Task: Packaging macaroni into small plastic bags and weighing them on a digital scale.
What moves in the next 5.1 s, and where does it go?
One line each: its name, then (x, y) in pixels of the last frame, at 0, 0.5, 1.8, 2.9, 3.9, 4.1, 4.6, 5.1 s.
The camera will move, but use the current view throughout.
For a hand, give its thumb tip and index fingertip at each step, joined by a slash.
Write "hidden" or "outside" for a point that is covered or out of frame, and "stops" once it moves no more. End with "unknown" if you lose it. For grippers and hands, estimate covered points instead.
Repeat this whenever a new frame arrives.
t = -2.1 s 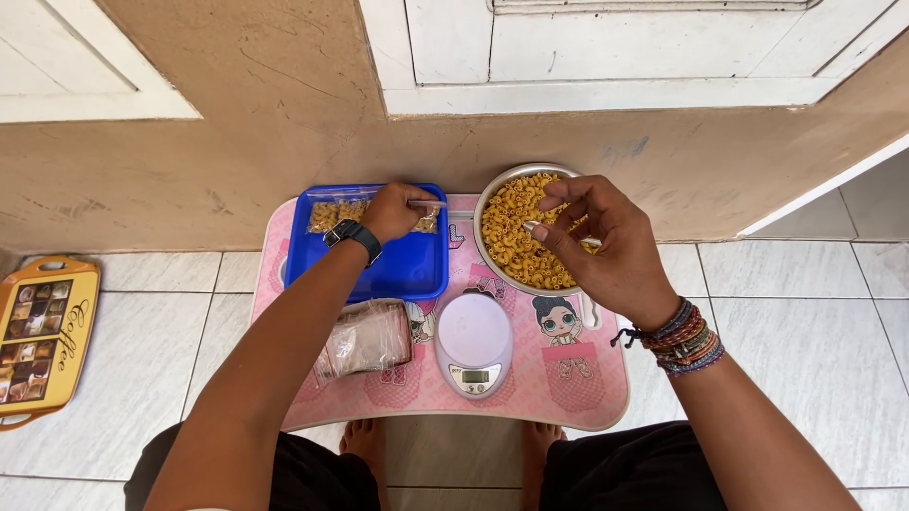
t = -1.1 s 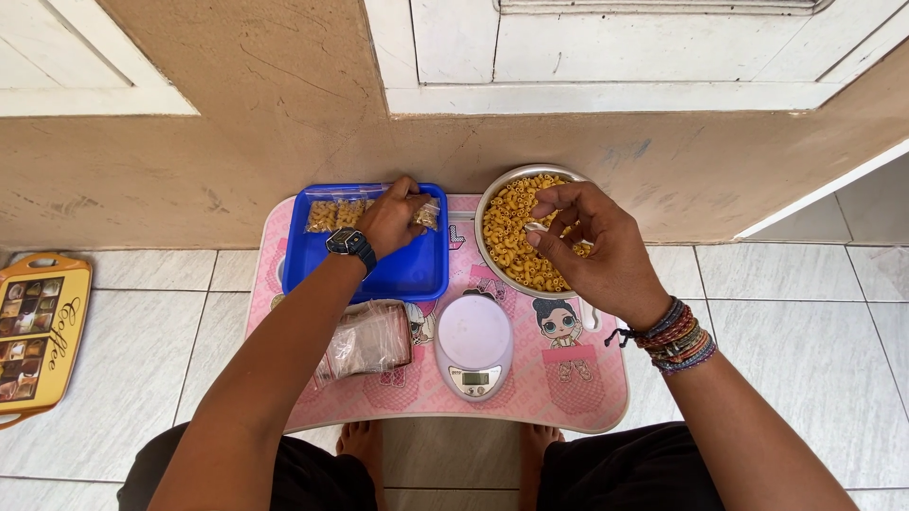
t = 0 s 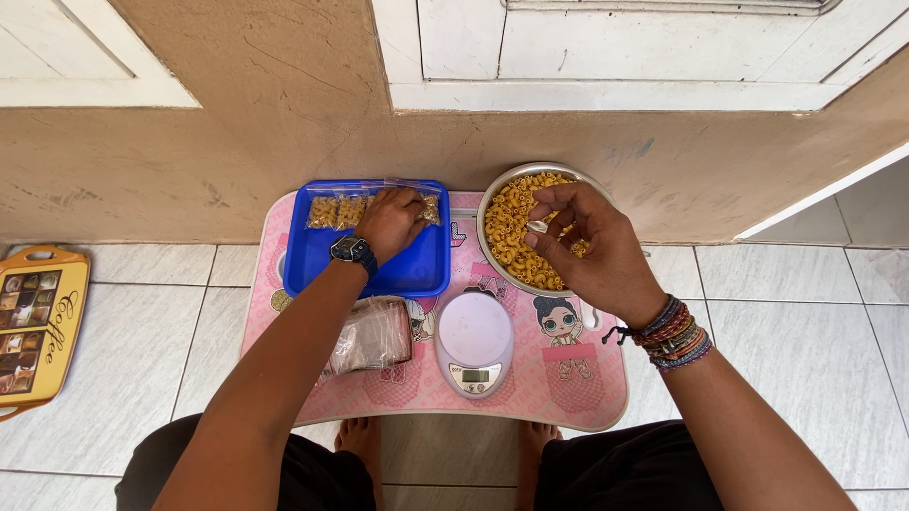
metal spoon: (561, 234) (561, 234) (550, 238) (544, 238) (542, 236) (544, 237) (543, 239) (549, 258)
sealed packet of macaroni: (322, 210) (322, 210) (322, 207) hidden hidden hidden hidden (308, 222)
left hand: (423, 222)/(421, 210) (411, 240)/(418, 206) (325, 210)/(293, 202) (347, 203)/(342, 180) (348, 192)/(348, 186) (355, 197)/(357, 187) (362, 223)/(367, 197) (389, 309)/(390, 283)
right hand: (532, 238)/(539, 198) (534, 236)/(539, 196) (531, 238)/(537, 201) (529, 241)/(533, 207) (529, 242)/(533, 207) (529, 242)/(533, 207) (526, 249)/(526, 225) (529, 265)/(523, 249)

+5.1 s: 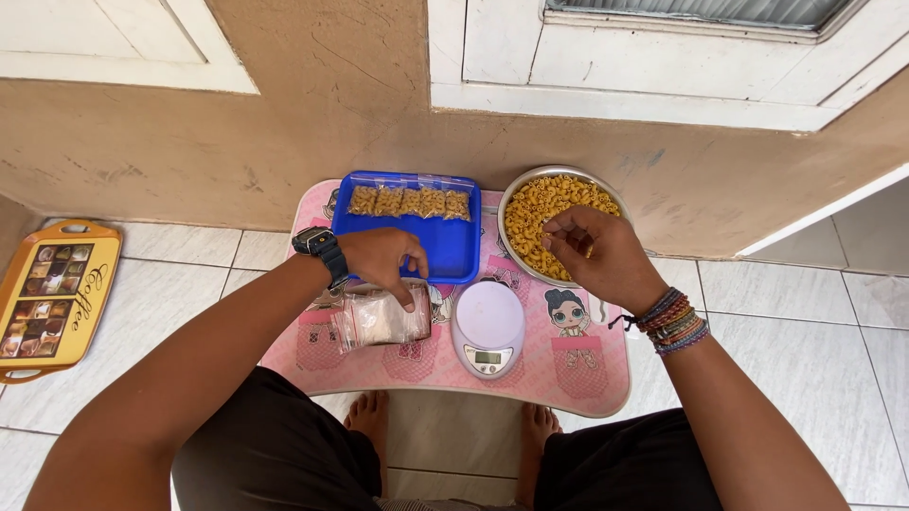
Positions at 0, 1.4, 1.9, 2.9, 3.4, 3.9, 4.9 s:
metal spoon: (571, 243) (607, 237) (600, 239) (599, 237) (583, 235) (585, 231) (597, 224)
small clear zip bag: hidden (497, 210) (513, 251) (499, 246) (487, 235) (487, 236) (494, 243)
left hand: (418, 287)/(419, 266) (466, 211)/(470, 199) (513, 274)/(521, 213) (509, 266)/(506, 221) (498, 253)/(495, 211) (499, 254)/(495, 212) (505, 259)/(499, 224)
right hand: (553, 249)/(548, 234) (522, 231)/(526, 229) (513, 247)/(517, 246) (539, 250)/(510, 232) (605, 220)/(606, 204) (624, 246)/(632, 243) (641, 199)/(624, 206)

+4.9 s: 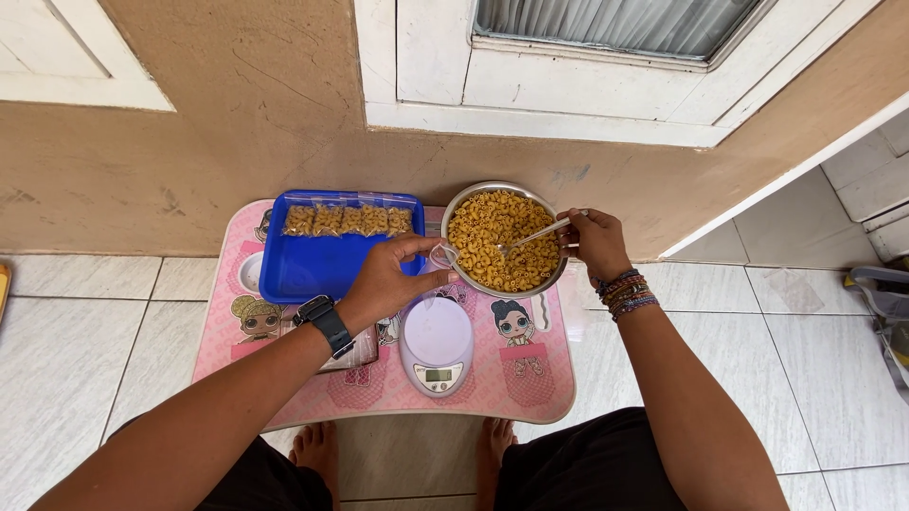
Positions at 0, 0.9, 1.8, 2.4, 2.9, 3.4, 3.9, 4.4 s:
metal spoon: (537, 234) (515, 224) (556, 209) (539, 229) (538, 219) (516, 222) (510, 220) (560, 226)
right hand: (574, 210)/(560, 216) (574, 195)/(554, 200) (607, 190)/(590, 193) (581, 208)/(565, 214) (593, 200)/(575, 205) (571, 195)/(551, 201) (570, 191)/(550, 193) (603, 200)/(590, 207)

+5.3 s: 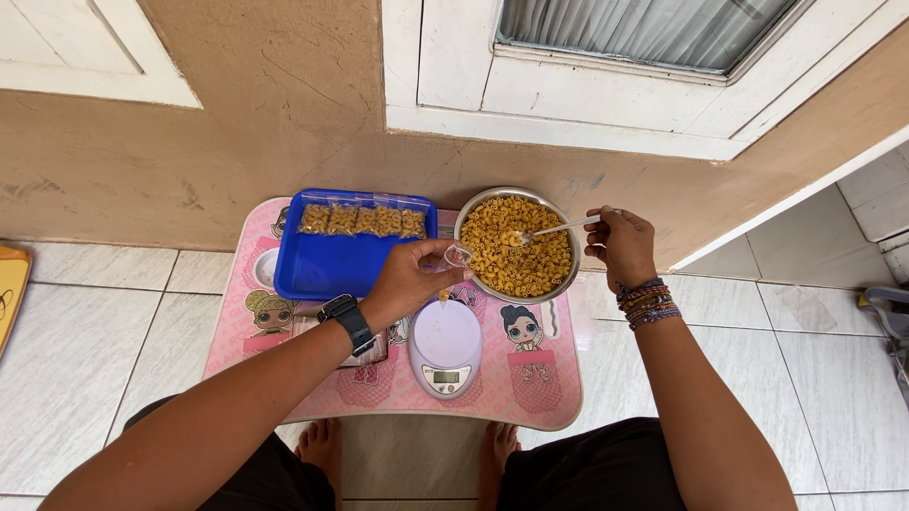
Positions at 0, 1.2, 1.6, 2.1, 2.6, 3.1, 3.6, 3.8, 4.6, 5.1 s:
metal spoon: (555, 229) (521, 227) (575, 222) (553, 234) (552, 227) (537, 223) (512, 228) (559, 215) (582, 238) (572, 239)
right hand: (607, 209)/(589, 214) (580, 199)/(559, 202) (618, 202)/(604, 207) (592, 215)/(577, 220) (604, 211)/(587, 216) (595, 201)/(574, 205) (569, 201)/(551, 201) (617, 193)/(597, 195) (610, 216)/(596, 224) (619, 215)/(603, 223)

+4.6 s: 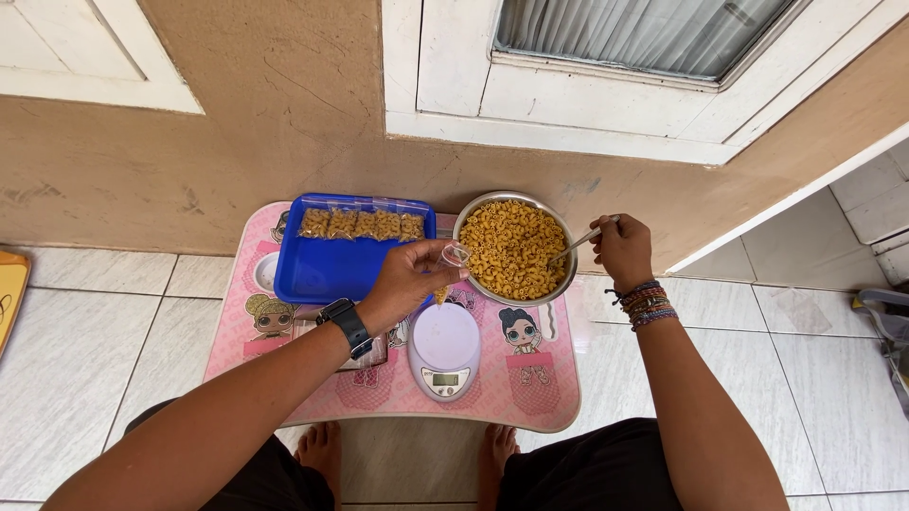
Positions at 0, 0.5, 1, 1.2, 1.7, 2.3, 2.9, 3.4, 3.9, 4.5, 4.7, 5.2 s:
metal spoon: (579, 241) (570, 242) (570, 234) (564, 227) (520, 233) (567, 215) (551, 244) (554, 238) (556, 227) (520, 240) (509, 242) (580, 219)
left hand: (466, 275)/(454, 244) (465, 275)/(454, 244) (464, 277)/(455, 246) (466, 278)/(457, 246) (472, 283)/(464, 247) (468, 277)/(459, 244) (464, 272)/(460, 242) (465, 272)/(459, 242) (469, 281)/(461, 246) (474, 294)/(466, 257) stops
right hand: (607, 219)/(594, 227) (616, 218)/(600, 226) (619, 212)/(601, 219) (614, 205)/(596, 212) (573, 204)/(554, 209) (625, 193)/(605, 199) (582, 223)/(570, 230) (598, 217)/(582, 222) (607, 206)/(588, 211) (569, 211)/(551, 216) (552, 213)/(535, 214) (633, 199)/(615, 204)

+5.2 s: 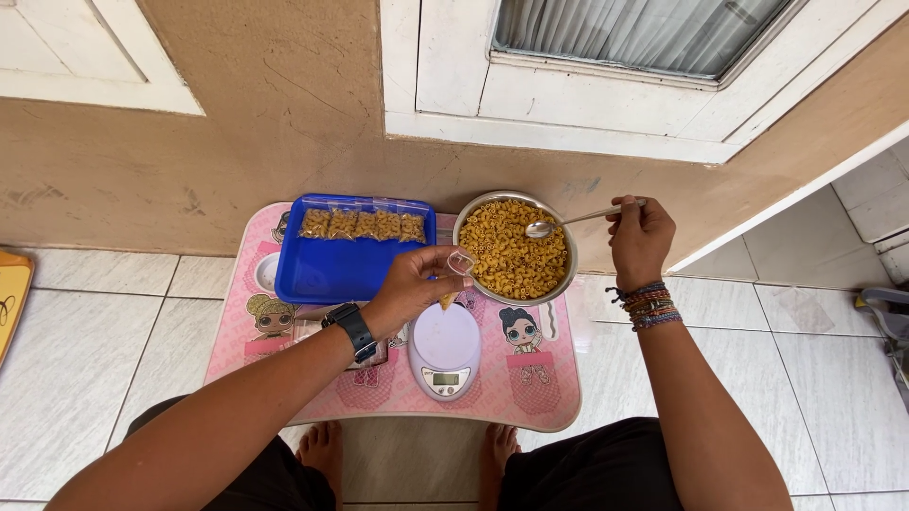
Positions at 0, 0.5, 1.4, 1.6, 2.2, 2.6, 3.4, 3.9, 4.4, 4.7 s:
metal spoon: (579, 219) (548, 235) (548, 228) (540, 225) (501, 242) (533, 222) (554, 245) (548, 242) (554, 230) (543, 227)
left hand: (471, 287)/(464, 252) (473, 288)/(466, 252) (468, 285)/(462, 249) (468, 285)/(462, 251) (469, 283)/(462, 253) (464, 273)/(460, 254) (459, 268)/(459, 252) (455, 261)/(454, 244) (457, 269)/(449, 246) (464, 276)/(454, 248)
right hand: (632, 198)/(615, 203) (580, 217)/(566, 223) (598, 211)/(580, 216) (594, 205)/(575, 210) (545, 215)/(529, 215) (592, 198)/(573, 200) (590, 222)/(579, 229) (593, 221)/(577, 226) (602, 212)/(586, 217) (594, 206)/(575, 210)

